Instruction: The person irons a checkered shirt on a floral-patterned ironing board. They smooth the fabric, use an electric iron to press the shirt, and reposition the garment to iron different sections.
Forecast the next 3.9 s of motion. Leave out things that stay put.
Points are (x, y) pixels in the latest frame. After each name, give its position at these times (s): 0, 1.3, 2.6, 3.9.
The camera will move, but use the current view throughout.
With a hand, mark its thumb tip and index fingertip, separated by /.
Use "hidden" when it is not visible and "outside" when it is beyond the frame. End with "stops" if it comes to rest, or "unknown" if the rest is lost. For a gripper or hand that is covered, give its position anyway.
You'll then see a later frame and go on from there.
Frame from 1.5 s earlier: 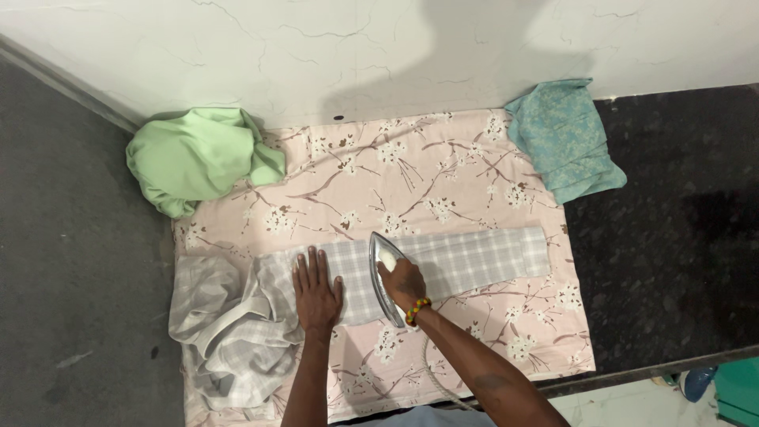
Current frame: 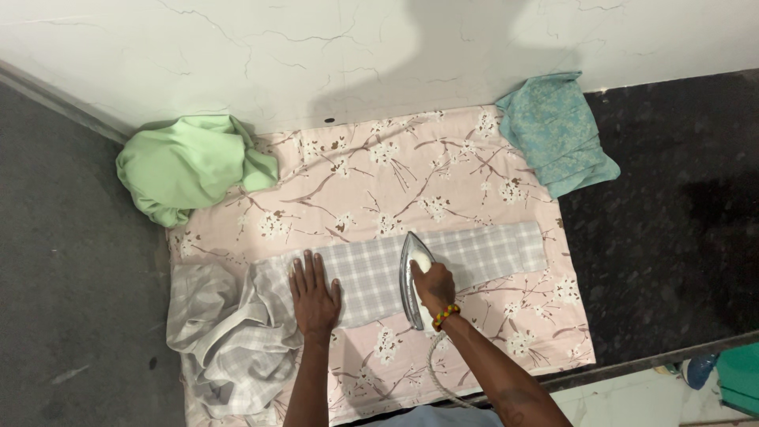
white and chrome electric iron: (422, 282) (444, 273) (471, 266) (489, 267)
right hand: (410, 262)/(423, 278) (437, 249)/(446, 265) (469, 240)/(475, 254) (494, 239)/(495, 256)

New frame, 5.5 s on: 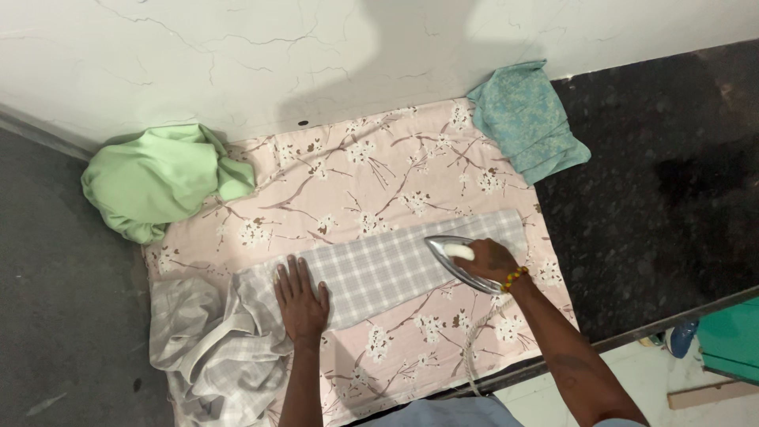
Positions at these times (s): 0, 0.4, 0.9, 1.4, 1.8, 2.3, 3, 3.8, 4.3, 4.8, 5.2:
white and chrome electric iron: (468, 262) (430, 264) (393, 275) (418, 262) (459, 246) (413, 257) (406, 256) (457, 240) (427, 248) (384, 255) (361, 260)
left hand: (321, 283)/(299, 259) (321, 283)/(299, 259) (320, 284)/(298, 261) (321, 284)/(296, 262) (321, 284)/(295, 261) (319, 285)/(294, 261) (313, 286)/(295, 262) (313, 287)/(294, 263) (314, 286)/(294, 262) (312, 286)/(284, 266) (303, 287)/(273, 272)
right hand: (454, 263)/(465, 258) (410, 284)/(418, 270) (372, 301)/(392, 285) (395, 286)/(414, 271) (442, 266)/(453, 254) (392, 276)/(409, 266) (385, 277)/(402, 266) (437, 252)/(453, 242) (404, 261)/(417, 250) (360, 274)/(383, 266) (335, 280)/(360, 270)

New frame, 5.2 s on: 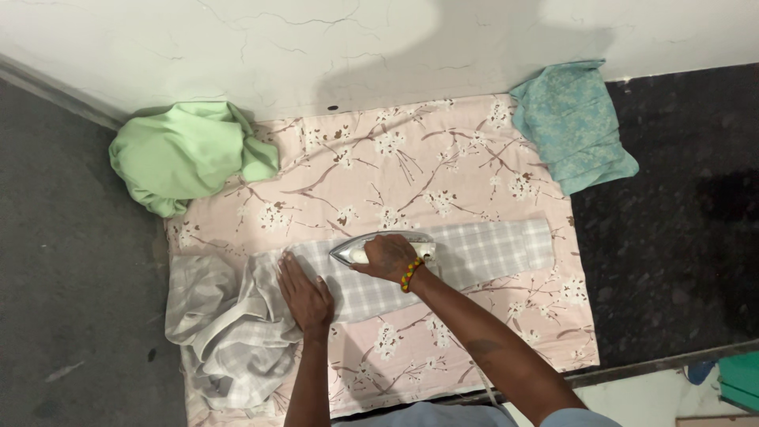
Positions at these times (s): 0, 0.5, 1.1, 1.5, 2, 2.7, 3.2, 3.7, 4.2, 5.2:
white and chrome electric iron: (381, 251) (354, 253) (335, 257) (343, 260) (391, 260) (485, 257) (446, 261) (399, 265) (362, 270) (438, 269)
left hand: (320, 274)/(290, 255) (309, 277)/(280, 260) (303, 279)/(275, 263) (317, 278)/(289, 256) (317, 276)/(293, 254) (319, 276)/(295, 254) (316, 276)/(294, 254) (310, 279)/(292, 257) (303, 282)/(290, 260) (330, 301)/(294, 278)
right hand: (352, 270)/(378, 262) (324, 272)/(350, 264) (301, 272)/(326, 267) (311, 274)/(334, 268) (363, 275)/(389, 268) (464, 273)/(475, 256) (424, 280)/(437, 269) (374, 285)/(392, 271) (334, 293)/(358, 278) (414, 288)/(425, 269)

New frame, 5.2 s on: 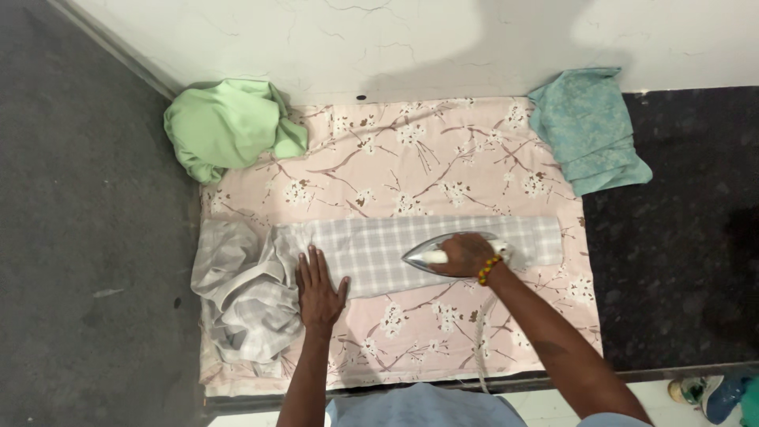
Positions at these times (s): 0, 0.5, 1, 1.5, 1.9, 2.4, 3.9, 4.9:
white and chrome electric iron: (454, 254) (485, 256) (425, 262) (380, 271) (370, 274) (405, 260) (495, 255) (516, 264)
left hand: (349, 277)/(317, 251) (360, 290)/(317, 252) (358, 309)/(312, 252) (337, 320)/(312, 253) (337, 320)/(314, 253) (343, 317)/(316, 251) (362, 260)/(340, 234) (362, 259)/(340, 233)
right hand: (430, 269)/(441, 254) (464, 270)/(474, 255) (404, 283)/(423, 274) (355, 297)/(377, 285) (341, 297)/(362, 287) (377, 279)/(400, 271) (484, 234)/(498, 247) (516, 237)/(529, 258)

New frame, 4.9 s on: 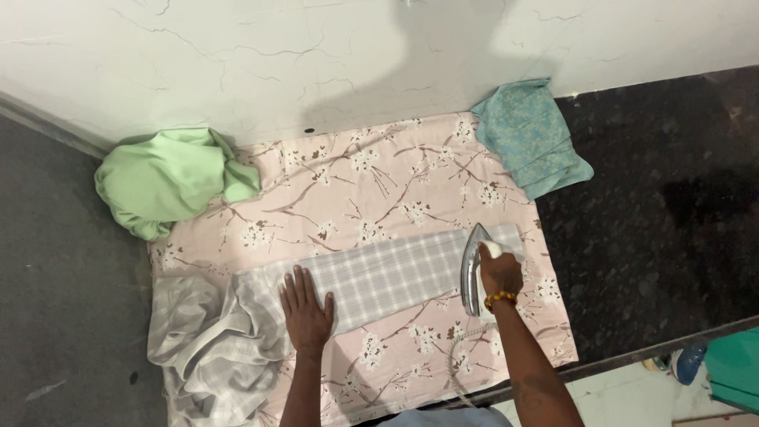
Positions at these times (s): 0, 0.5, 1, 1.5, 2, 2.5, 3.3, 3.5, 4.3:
white and chrome electric iron: (484, 272) (506, 264) (511, 259) (511, 258) (511, 258) (511, 255) (503, 254) (512, 261) (489, 257)
left hand: (328, 293)/(302, 270) (329, 293)/(303, 270) (330, 292)/(303, 269) (329, 292)/(303, 269) (328, 291)/(302, 269) (328, 292)/(302, 269) (346, 293)/(334, 265) (387, 293)/(369, 261) (385, 307)/(357, 260)
right hand: (478, 245)/(495, 263) (499, 239)/(517, 254) (503, 235)/(523, 250) (505, 233)/(525, 246) (503, 233)/(522, 249) (502, 229)/(520, 248) (496, 229)/(518, 250) (500, 234)/(523, 258) (479, 234)/(498, 253)

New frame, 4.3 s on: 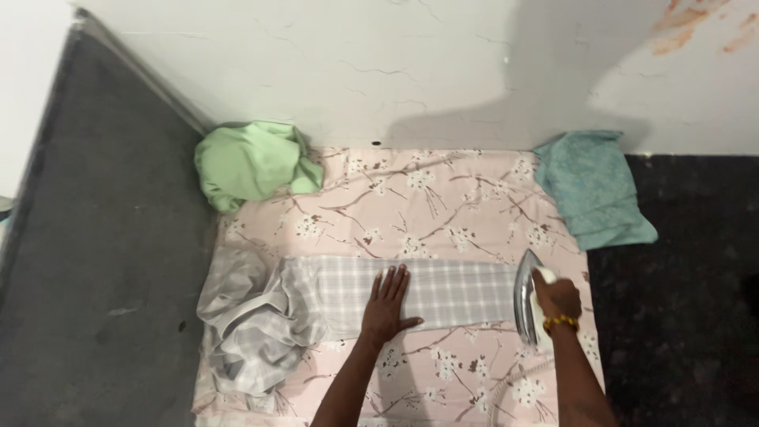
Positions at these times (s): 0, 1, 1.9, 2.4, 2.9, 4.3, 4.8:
white and chrome electric iron: (537, 298) (524, 299) (499, 307) (485, 302) (469, 294) (427, 299) (417, 307)
left hand: (424, 324)/(405, 272) (426, 322)/(408, 272) (425, 319)/(407, 270) (425, 319)/(406, 269) (425, 319)/(405, 269) (411, 326)/(389, 274) (391, 332)/(367, 278)
right hand: (531, 271)/(547, 295) (514, 271)/(527, 295) (489, 283)/(503, 303) (474, 278)/(489, 299) (457, 271)/(472, 289) (412, 280)/(429, 295) (400, 287)/(417, 303)

